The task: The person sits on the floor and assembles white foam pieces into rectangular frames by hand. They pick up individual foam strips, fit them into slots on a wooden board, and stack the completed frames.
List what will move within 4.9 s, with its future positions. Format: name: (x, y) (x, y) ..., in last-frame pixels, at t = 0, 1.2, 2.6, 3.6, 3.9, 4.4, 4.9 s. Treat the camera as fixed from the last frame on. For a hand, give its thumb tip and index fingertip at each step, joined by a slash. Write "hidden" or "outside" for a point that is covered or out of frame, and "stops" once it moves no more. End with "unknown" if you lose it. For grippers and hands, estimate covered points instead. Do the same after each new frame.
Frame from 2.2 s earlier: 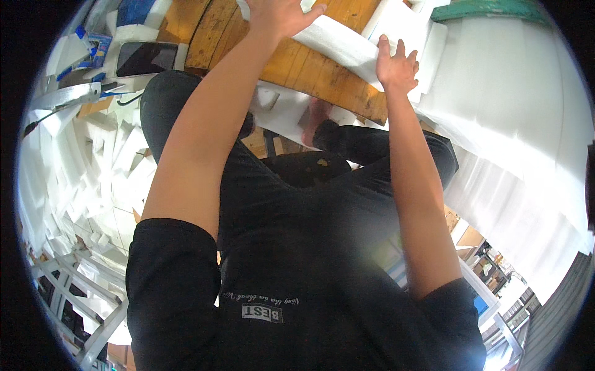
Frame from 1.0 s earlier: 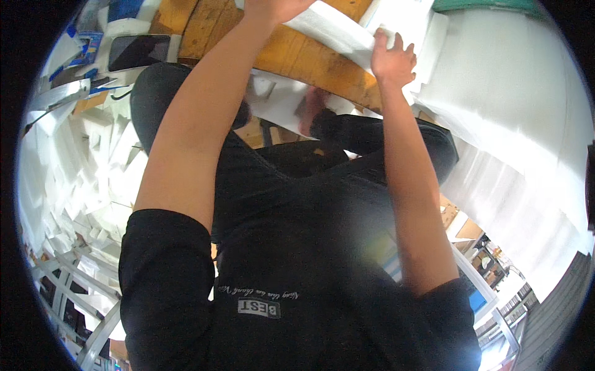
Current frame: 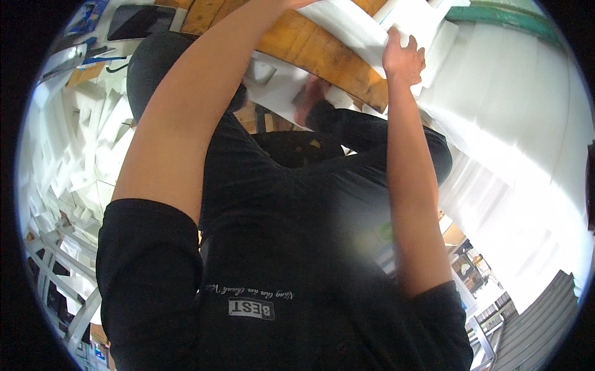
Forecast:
white foam frame with cut-outs: (377, 19) (377, 19) outside outside outside (354, 0) outside
left hand: outside outside outside (246, 23)/(238, 12) (249, 13)/(242, 4) (211, 93)/(193, 72) (185, 136)/(185, 146)
right hand: (392, 30)/(414, 38) (386, 51)/(401, 35) (398, 34)/(419, 40) (363, 30)/(386, 29) (359, 61)/(383, 24) (345, 58)/(366, 36) (446, 137)/(466, 133)

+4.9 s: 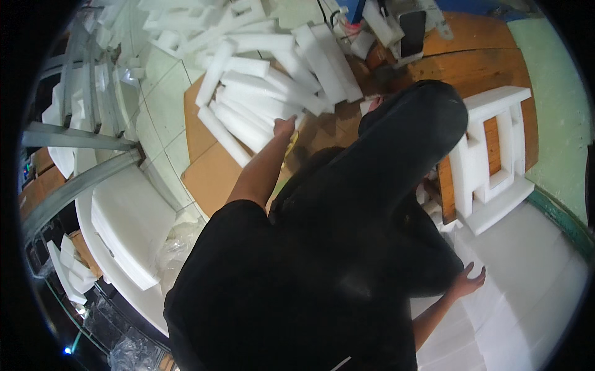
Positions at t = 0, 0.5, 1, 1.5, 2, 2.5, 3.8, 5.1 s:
long white foam strip: (246, 113) (246, 113) (229, 117) (240, 116) (253, 111) (263, 116) (543, 103) (564, 131)
white foam strip: (256, 97) (256, 97) (256, 97) (256, 97) (269, 98) (283, 114) (554, 146) (552, 86)
left hand: (294, 116)/(283, 122) (263, 128)/(243, 138) (256, 127)/(240, 133) (256, 117)/(260, 125) (261, 110)/(261, 117) (238, 109)/(252, 101) (567, 157)/(557, 137) (547, 133)/(539, 124)
right hand: (473, 261)/(485, 265) (473, 281)/(477, 288) (483, 274)/(489, 281) (483, 273)/(490, 281) (483, 272)/(492, 280) (472, 252)/(483, 249) (493, 231)/(505, 238) (543, 166)/(560, 172)

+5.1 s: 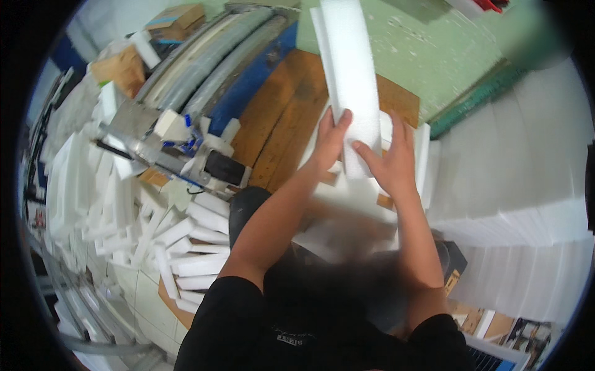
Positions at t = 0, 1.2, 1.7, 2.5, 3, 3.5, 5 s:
long white foam strip: (355, 83) (378, 109) (370, 150) (379, 149) (386, 137) (254, 63) (196, 54)
white foam strip: (325, 65) (395, 132) stops
left hand: (349, 107)/(350, 105) (372, 155)/(375, 141) (322, 92)/(326, 91) (252, 82)/(248, 83) (343, 111)/(341, 104) (365, 160)/(366, 157) (377, 151)/(378, 136)
right hand: (362, 140)/(386, 113) (384, 166)/(396, 141) (391, 181)/(384, 167) (397, 172)/(392, 160) (399, 166)/(400, 150) (288, 75)/(274, 52) (185, 28)/(190, 16)

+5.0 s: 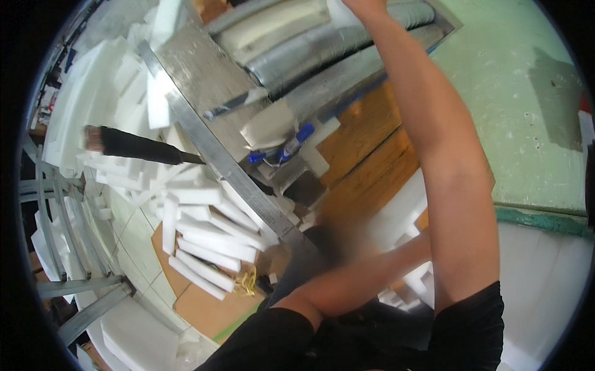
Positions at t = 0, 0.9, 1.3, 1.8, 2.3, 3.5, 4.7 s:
long white foam strip: (340, 11) (458, 76) (475, 19) outside (475, 97) (458, 161) (504, 121)
left hand: (460, 253)/(467, 237) (445, 260)/(448, 249) (451, 255)/(454, 243) (463, 235)/(464, 223) (451, 137)/(451, 133) (445, 158)/(435, 159) (450, 152)/(443, 156)
right hand: outside (480, 113)/(460, 104) (425, 30)/(444, 27) outside (482, 114)/(460, 98) (433, 186)/(427, 181) (519, 109)/(516, 98)

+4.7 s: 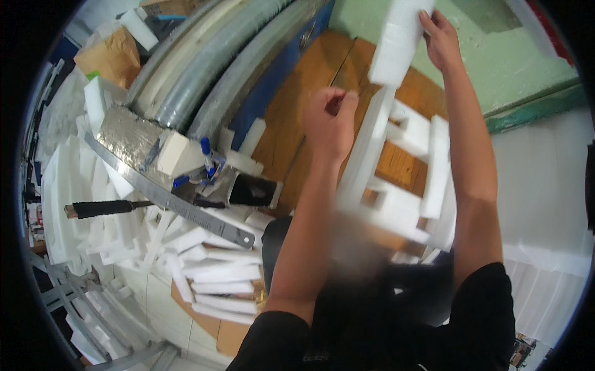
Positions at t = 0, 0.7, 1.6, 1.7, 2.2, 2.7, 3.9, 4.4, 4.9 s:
white foam frame with cut-outs: (400, 176) (400, 176) (400, 176) (400, 176) (400, 176) (400, 176) (418, 186) stops
long white foam strip: (402, 32) (425, 24) (398, 156) (393, 164) (339, 20) (214, 22) (553, 219) (502, 233) (491, 240)
left hand: (347, 92)/(345, 100) (319, 90)/(320, 92) (358, 105)/(350, 67) (342, 92)/(337, 66) (273, 86)/(273, 84) (275, 98)/(281, 90) (348, 195)/(339, 164) (353, 176)/(346, 149) (356, 171)/(347, 153)
right hand: (416, 13)/(411, 6) (437, 53)/(417, 38) (421, 157)/(398, 152) (422, 158)/(395, 158) (301, 58)/(305, 46) (216, 18)/(228, 1) (506, 200)/(505, 170) (474, 222)/(478, 204) (506, 191)/(509, 174)

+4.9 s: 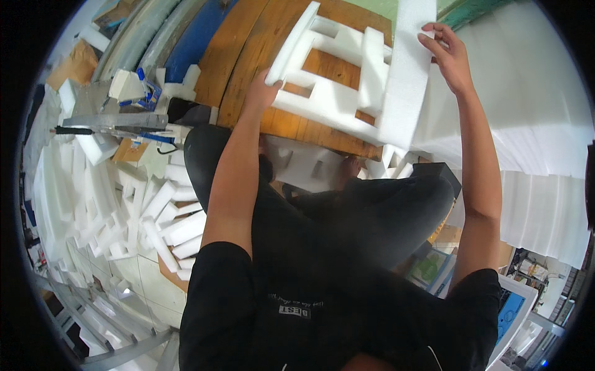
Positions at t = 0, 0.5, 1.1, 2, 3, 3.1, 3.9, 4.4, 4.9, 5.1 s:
white foam frame with cut-outs: (335, 74) (347, 85) stops
long white foam strip: (409, 70) (331, 109) (333, 104) (332, 104) (335, 105) (334, 105) (348, 114) (342, 110) (338, 115) (336, 114)
left hand: (279, 80)/(271, 70) (273, 73)/(269, 78) (273, 71)/(270, 78) (268, 72)/(267, 75) (283, 77)/(277, 78) (286, 80)/(278, 76) (286, 85)/(266, 76) (360, 130)/(380, 124) (347, 118)/(374, 123) (348, 113)/(374, 118)
right hand: (423, 40)/(421, 27) (328, 105)/(316, 84) (322, 108)/(305, 92) (318, 100)/(303, 85) (318, 101)/(303, 88) (316, 101)/(304, 88) (313, 101)/(297, 90) (390, 110)/(398, 97) (384, 102)/(392, 93) (385, 101)/(393, 93)

